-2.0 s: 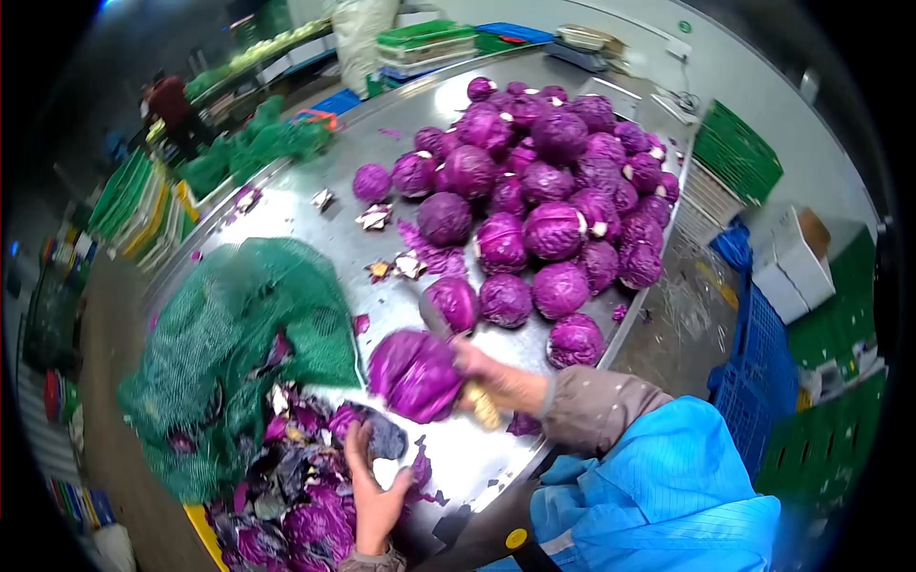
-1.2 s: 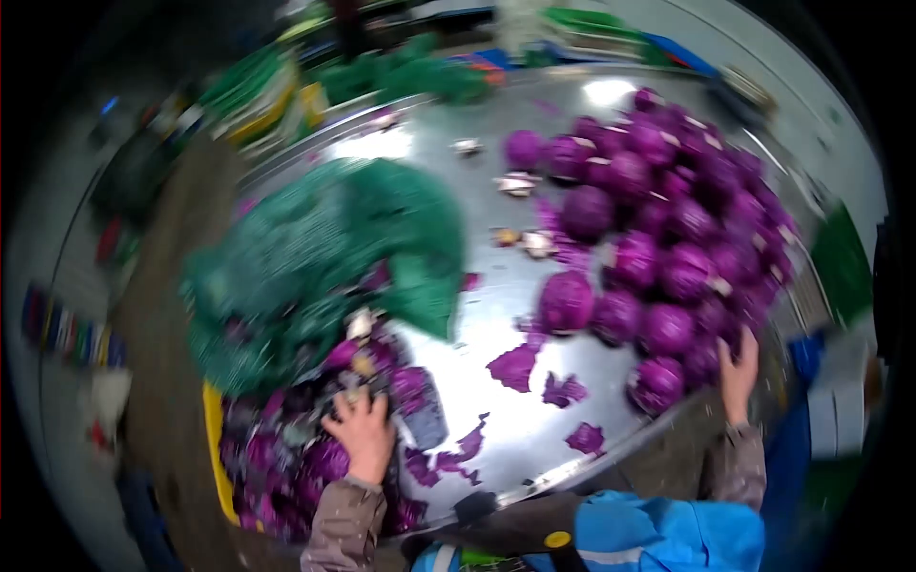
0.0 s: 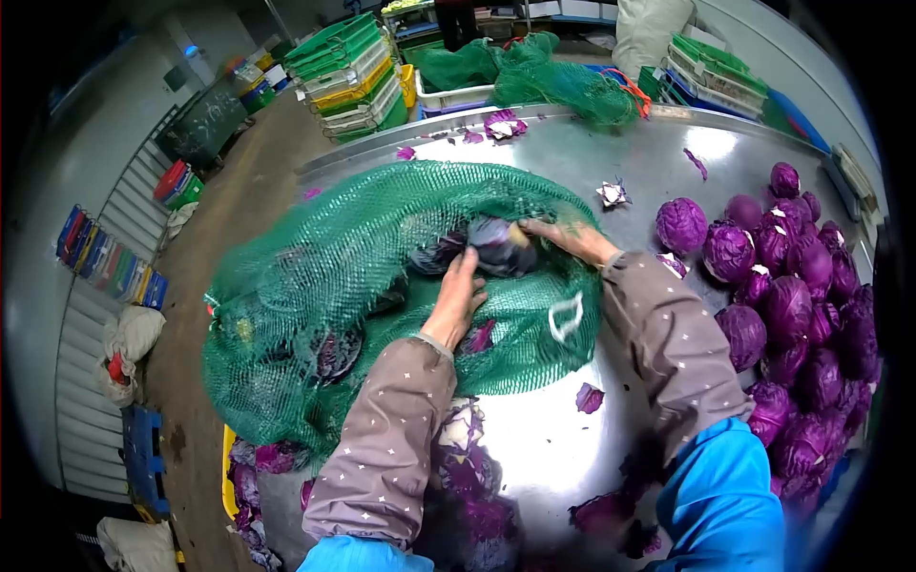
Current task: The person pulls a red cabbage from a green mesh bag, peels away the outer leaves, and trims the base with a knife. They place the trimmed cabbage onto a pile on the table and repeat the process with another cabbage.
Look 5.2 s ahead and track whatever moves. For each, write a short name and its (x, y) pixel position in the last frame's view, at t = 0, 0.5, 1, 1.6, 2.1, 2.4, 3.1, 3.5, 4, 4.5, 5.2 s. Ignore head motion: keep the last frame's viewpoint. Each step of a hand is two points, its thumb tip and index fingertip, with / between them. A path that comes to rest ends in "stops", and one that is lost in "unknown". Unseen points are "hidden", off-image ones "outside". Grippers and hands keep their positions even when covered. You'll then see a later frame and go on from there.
red cabbage: (501, 247) (506, 294) (444, 542) outside (428, 558) outside outside outside outside outside outside
curved knife with wooden handle: (540, 336) (568, 295) (420, 524) (468, 569) (475, 535) (478, 520) (307, 542) (405, 552) outside (445, 503) (409, 566)
green mesh bag: (394, 286) (370, 370) stops
left hand: (473, 249)/(468, 253) (479, 275)/(467, 274) (458, 571)/(403, 531) outside/(389, 565) (459, 568)/(403, 549) outside outside/(359, 563) outside/(367, 570) outside/(377, 566) outside/(392, 561) outside
right hand: (537, 244)/(522, 231) (533, 260)/(532, 270) (438, 533)/(436, 465) outside (496, 560)/(489, 547) (499, 549)/(498, 527) (337, 561)/(330, 546) (427, 569)/(411, 550) outside (457, 524)/(456, 507) outside/(430, 570)

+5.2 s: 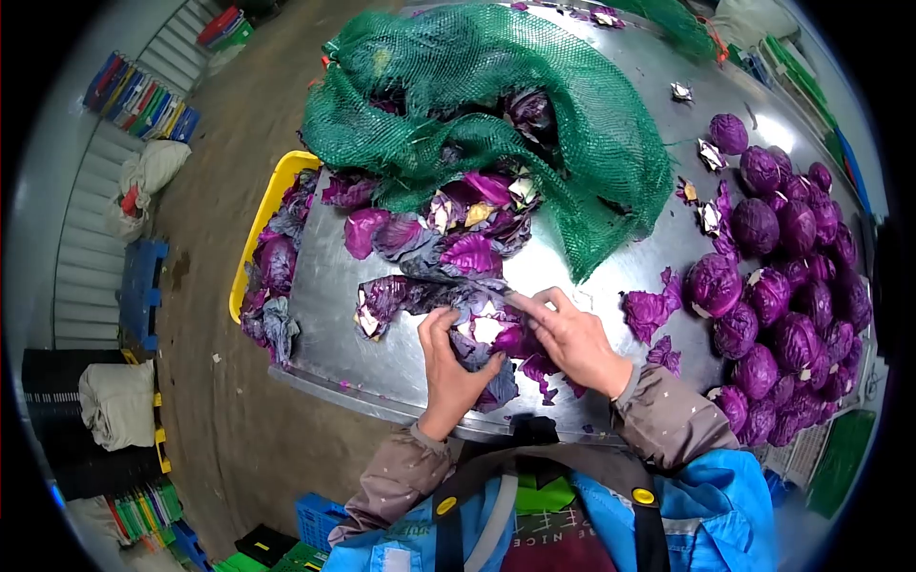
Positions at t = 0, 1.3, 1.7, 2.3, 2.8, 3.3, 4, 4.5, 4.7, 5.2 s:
red cabbage: (487, 333) (496, 324) (500, 320) (496, 324) (486, 325) (493, 322) (490, 321) (496, 332) (489, 330) (484, 324)
curved knife with wooden handle: (490, 290) (515, 297) (495, 251) (520, 281) (504, 288) (493, 290) (482, 294) (514, 249) (515, 269) (551, 264)
left hand: (499, 354)/(456, 311) (514, 346)/(464, 295) (511, 347)/(477, 288) (499, 346)/(463, 282) (492, 355)/(468, 295) (512, 338)/(471, 288) (511, 337)/(466, 295) (517, 354)/(471, 314) (512, 352)/(460, 313) (505, 347)/(454, 307)
right hand: (532, 327)/(515, 292) (549, 324)/(530, 292) (520, 267)/(505, 247) (535, 311)/(541, 302) (512, 317)/(503, 280) (528, 322)/(508, 290) (526, 317)/(499, 284) (530, 274)/(525, 252) (521, 303)/(533, 281) (549, 306)/(560, 303)

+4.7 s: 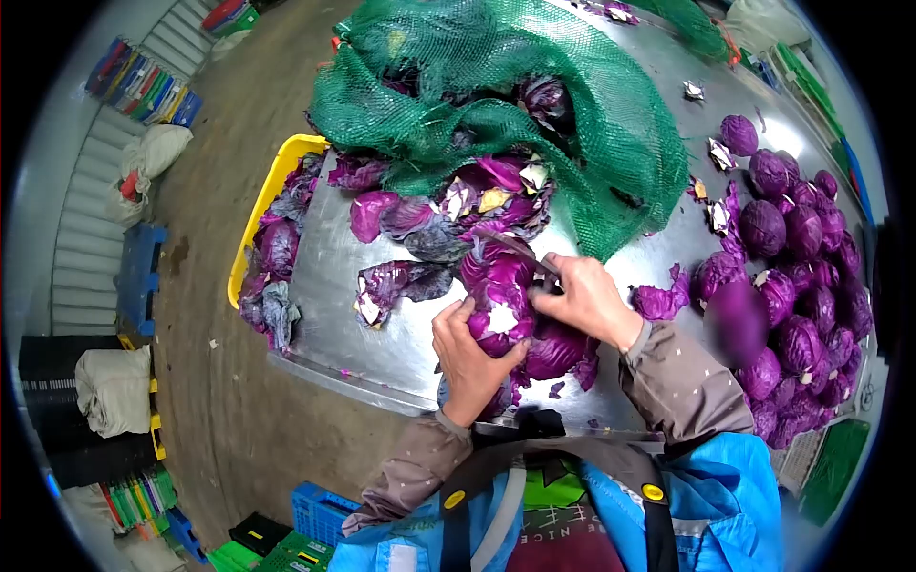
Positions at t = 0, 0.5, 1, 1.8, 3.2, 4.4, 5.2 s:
red cabbage: (499, 319) (494, 312) (468, 329) (478, 322) (459, 312) (453, 306) (554, 306)
curved knife with wooden handle: (528, 257) (563, 254) (513, 309) (465, 308) (596, 201) (591, 218) (628, 299)
left hand: (522, 342)/(471, 300) (514, 337)/(465, 294) (489, 361)/(430, 325) (503, 342)/(447, 297) (438, 345)/(437, 296) (408, 330)/(460, 288) (552, 343)/(534, 270)
right hand: (534, 292)/(545, 271) (560, 296)/(570, 294) (517, 345)/(514, 325) (509, 327)/(482, 298) (582, 240)/(583, 236) (567, 258)/(565, 247) (592, 385)/(621, 275)

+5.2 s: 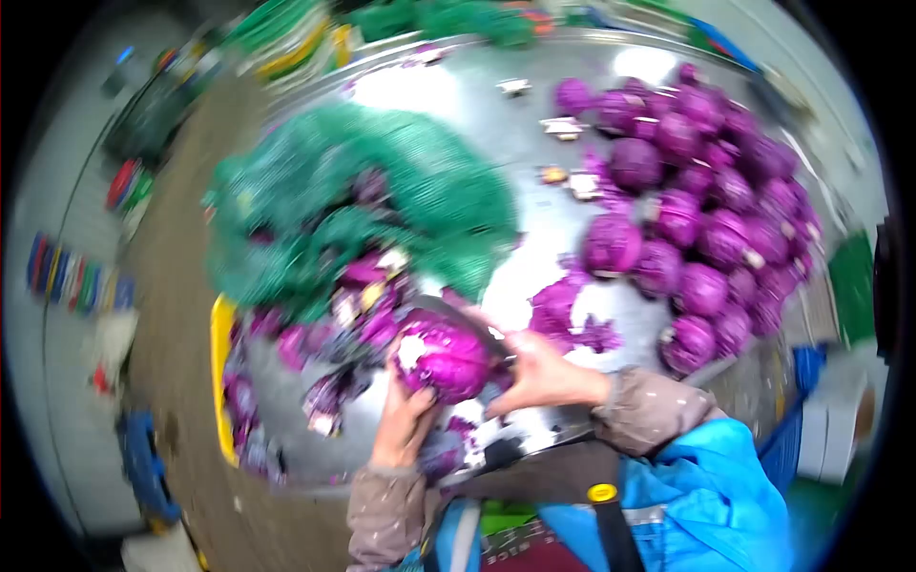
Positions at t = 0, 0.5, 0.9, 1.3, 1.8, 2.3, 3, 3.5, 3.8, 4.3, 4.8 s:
red cabbage: (444, 357) (701, 214) (698, 175) (669, 134) stops
red cabbage: (371, 187) (371, 187) (371, 187) (377, 193) (389, 190) (402, 282) (351, 363) (359, 345) (373, 351) (386, 364) (382, 354)
curved knife with wooden handle: (479, 327) (745, 197) (712, 151) (398, 223) (417, 162) (500, 221) (415, 316) (387, 305) (375, 300) (354, 317) (377, 333)
left hand: (430, 393)/(410, 340) (540, 344)/(519, 300) (444, 293)/(435, 263) (361, 202)/(355, 192) (385, 192)/(364, 188) (342, 303)/(399, 271) (374, 379)/(319, 341) (382, 352)/(324, 335) (402, 368)/(345, 339) (411, 387)/(348, 351) (399, 361)/(348, 340)
right hand: (484, 410)/(465, 311) (707, 229)/(729, 198) (701, 185)/(719, 150) (400, 243)/(397, 239) (404, 162)/(409, 170) (475, 251)/(465, 238) (449, 347)/(433, 328) (415, 328)/(399, 323) (406, 307)/(393, 299) (371, 319)/(375, 311) (406, 338)/(377, 325)

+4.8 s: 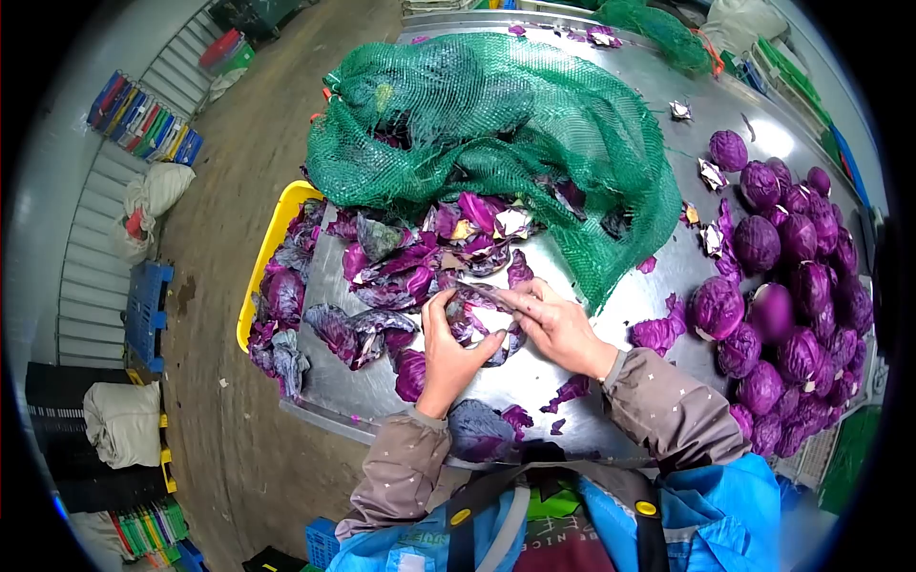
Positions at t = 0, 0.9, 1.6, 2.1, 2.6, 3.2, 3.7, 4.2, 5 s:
red cabbage: (482, 320) (478, 325) (488, 316) (469, 324) (477, 314) (494, 313) (461, 327) (485, 329) (498, 324)
curved knife with wooden handle: (494, 299) (480, 286) (505, 240) (568, 277) (472, 283) (493, 245) (519, 287) (471, 298) (505, 290)
left hand: (499, 335)/(452, 290) (495, 335)/(442, 280) (498, 329)/(466, 272) (487, 344)/(431, 297) (500, 325)/(444, 280) (504, 337)/(467, 272) (478, 340)/(426, 300) (512, 340)/(452, 294) (505, 352)/(458, 293)
right hand: (521, 317)/(499, 291) (526, 312)/(500, 283) (515, 267)/(509, 236) (564, 304)/(570, 284) (511, 297)/(480, 270) (498, 266)/(507, 251) (519, 309)/(526, 303) (512, 313)/(488, 291) (546, 308)/(525, 283)

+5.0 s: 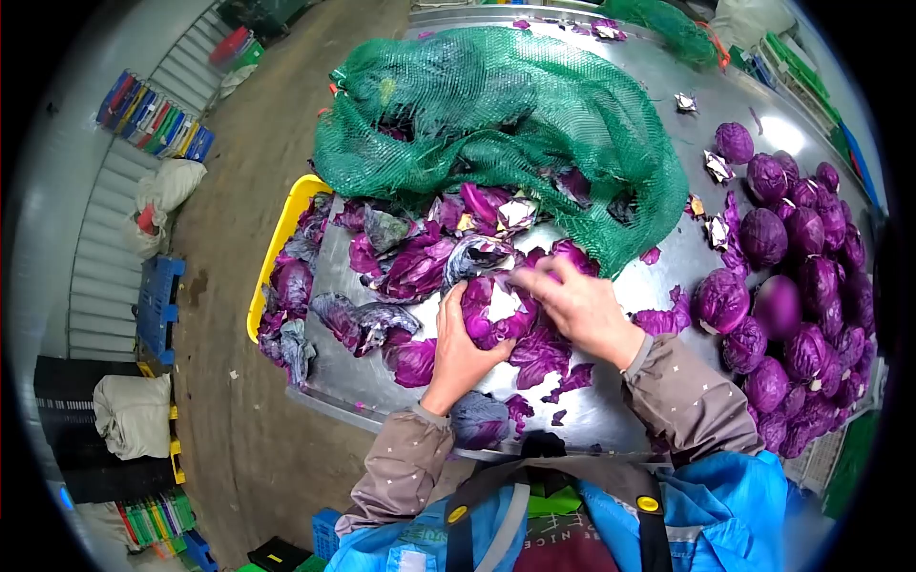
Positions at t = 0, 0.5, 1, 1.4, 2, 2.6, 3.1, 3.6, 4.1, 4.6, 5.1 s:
red cabbage: (497, 310) (493, 302) (510, 311) (510, 318) (501, 309) (514, 303) (507, 315) (513, 314) (499, 341) (510, 346) (495, 330)
curved knife with wooden handle: (504, 277) (480, 270) (491, 236) (509, 226) (514, 278) (506, 241) (531, 225) (511, 256) (525, 244) (459, 299) (529, 296)
left hand: (506, 340)/(459, 281) (503, 319)/(462, 272) (516, 337)/(474, 282) (511, 350)/(486, 287) (517, 331)/(472, 280) (519, 333)/(488, 274) (521, 348)/(492, 289) (533, 337)/(498, 287) (510, 380)/(478, 333) (519, 386)/(500, 345) (514, 369)/(473, 328)
right hand: (545, 296)/(524, 270) (525, 277)/(492, 258) (515, 257)/(501, 234) (519, 257)/(522, 229) (537, 305)/(525, 276) (517, 266)/(514, 240) (529, 256)/(536, 237) (523, 279)/(532, 276) (533, 266)/(545, 267) (490, 311)/(494, 288) (528, 336)/(543, 320)

